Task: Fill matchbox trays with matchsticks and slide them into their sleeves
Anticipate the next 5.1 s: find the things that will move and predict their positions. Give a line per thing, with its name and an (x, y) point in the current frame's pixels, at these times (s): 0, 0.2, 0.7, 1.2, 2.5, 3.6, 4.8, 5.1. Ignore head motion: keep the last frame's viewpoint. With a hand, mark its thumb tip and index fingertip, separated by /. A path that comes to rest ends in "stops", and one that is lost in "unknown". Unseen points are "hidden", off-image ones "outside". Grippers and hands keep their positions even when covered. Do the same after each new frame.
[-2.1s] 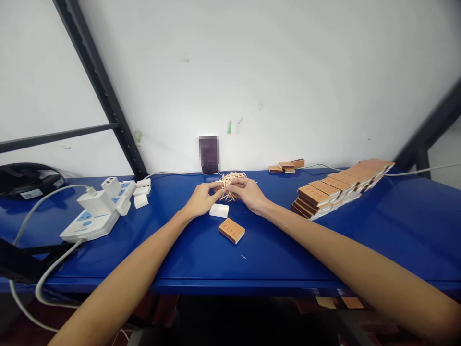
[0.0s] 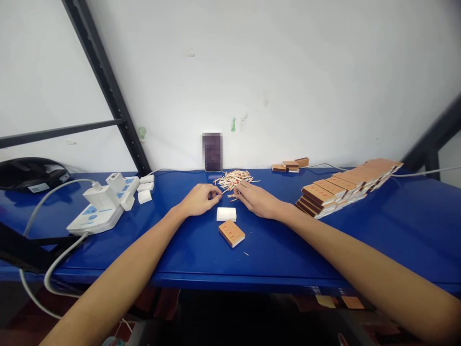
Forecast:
right hand: (237, 194)/(236, 198) (240, 186)/(240, 190) (241, 193)/(239, 195) (243, 192)/(235, 188) (234, 204)/(232, 206) (243, 195)/(243, 197) (233, 196)/(233, 199) (237, 196)/(233, 191)

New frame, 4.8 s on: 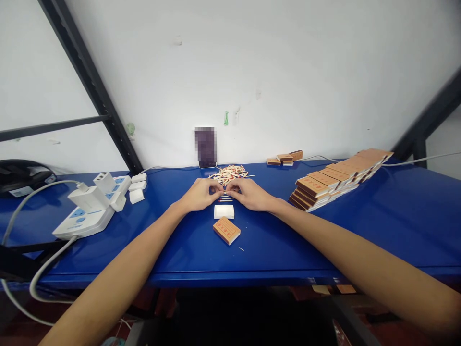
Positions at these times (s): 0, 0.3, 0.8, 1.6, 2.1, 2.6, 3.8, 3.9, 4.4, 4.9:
left hand: (223, 193)/(224, 195) (217, 191)/(219, 193) (212, 181)/(218, 180) (206, 181)/(206, 179) (202, 189)/(205, 189) (203, 193)/(207, 195) (213, 194)/(220, 193) (211, 192)/(221, 190) (214, 192)/(223, 194) (220, 193)/(223, 195)
right hand: (226, 192)/(227, 196) (231, 192)/(226, 187) (229, 192)/(226, 195) (229, 190)/(227, 193) (235, 190)/(230, 191) (238, 193)/(236, 198) (237, 191)/(228, 192) (238, 191)/(230, 191) (238, 191)/(229, 192) (235, 195)/(231, 199)

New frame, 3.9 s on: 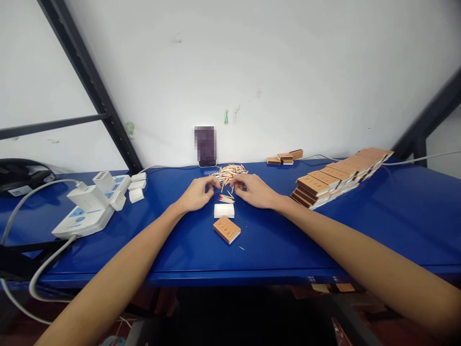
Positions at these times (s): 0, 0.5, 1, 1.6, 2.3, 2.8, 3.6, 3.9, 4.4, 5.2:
left hand: (211, 191)/(221, 189) (214, 191)/(224, 193) (220, 192)/(223, 194) (222, 192)/(223, 185) (222, 191)/(226, 194) (226, 200)/(226, 195) (213, 185)/(219, 187) (215, 188)/(222, 187) (218, 188)/(218, 194) (216, 182)/(222, 190)
right hand: (238, 190)/(230, 190) (239, 190)/(229, 191) (236, 195)/(232, 198) (230, 195)/(227, 199) (233, 196)/(231, 192) (233, 185)/(234, 187) (233, 185)/(224, 184) (232, 189)/(222, 190) (230, 192)/(227, 197) (232, 184)/(222, 183)

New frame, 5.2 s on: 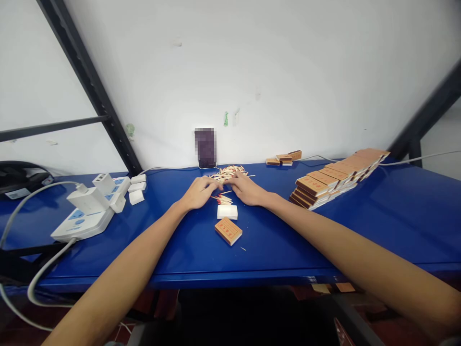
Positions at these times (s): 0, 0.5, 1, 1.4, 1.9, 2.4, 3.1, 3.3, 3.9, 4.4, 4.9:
left hand: (217, 183)/(223, 191) (217, 187)/(220, 190) (221, 188)/(224, 187) (221, 187)/(224, 186) (218, 190)/(222, 189) (216, 190)/(220, 190) (219, 191)/(220, 195) (221, 190)/(225, 196) (214, 189)/(216, 185) (220, 191)/(218, 189) (214, 192)/(217, 193)
right hand: (232, 185)/(222, 184) (232, 185)/(223, 184) (232, 186)/(224, 182) (232, 185)/(224, 182) (234, 186)/(229, 187) (236, 193)/(230, 195) (222, 202)/(225, 197) (222, 204)/(226, 197) (224, 196)/(225, 188) (224, 207)/(221, 186) (227, 191)/(223, 186)

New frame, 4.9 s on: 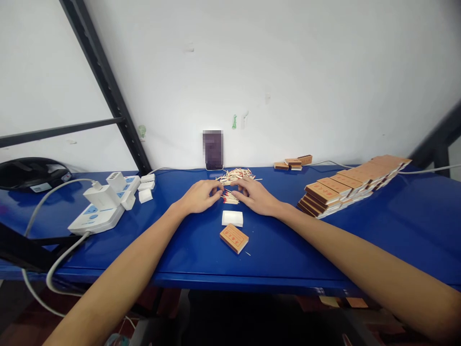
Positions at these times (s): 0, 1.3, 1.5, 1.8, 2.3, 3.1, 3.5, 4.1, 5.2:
left hand: (220, 194)/(223, 195) (221, 207)/(225, 202) (221, 207)/(225, 203) (221, 207)/(225, 202) (221, 207)/(225, 200) (219, 206)/(223, 197) (219, 206)/(222, 199) (220, 205)/(225, 196) (230, 207)/(227, 201)
right hand: (233, 194)/(229, 189) (231, 205)/(229, 207) (231, 205)/(228, 206) (232, 204)/(229, 205) (233, 201)/(228, 202) (236, 200)/(229, 201) (235, 201)/(228, 202) (237, 199)/(229, 199) (232, 205)/(229, 200)

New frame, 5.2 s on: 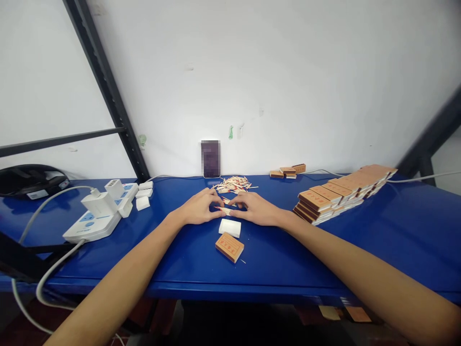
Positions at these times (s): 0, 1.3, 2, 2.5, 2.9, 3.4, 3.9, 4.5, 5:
white matchbox tray: (230, 228) (230, 228) (230, 228) (230, 228) (230, 228) (230, 223) (230, 220) (231, 218) (234, 210)
orange matchbox sleeve: (230, 247) (230, 247) (230, 247) (230, 247) (230, 247) (230, 247) (230, 247) (225, 248) (213, 241)
small bunch of matchsticks: (226, 210) (226, 209) (233, 224) (231, 221) (231, 220) (231, 221) (230, 217) (231, 217) (234, 209)
left hand: (227, 214)/(224, 209) (225, 211)/(222, 214) (233, 226)/(231, 229) (227, 223)/(234, 221) (230, 219)/(231, 217) (230, 219)/(229, 216) (231, 221)/(226, 214) (220, 249)/(226, 239) (222, 207)/(215, 210)
right hand: (229, 213)/(226, 207) (229, 213)/(232, 216) (240, 227)/(240, 231) (238, 222)/(237, 226) (231, 224)/(235, 223) (238, 222)/(237, 223) (232, 215)/(232, 217) (239, 224)/(229, 217) (243, 217)/(229, 205)

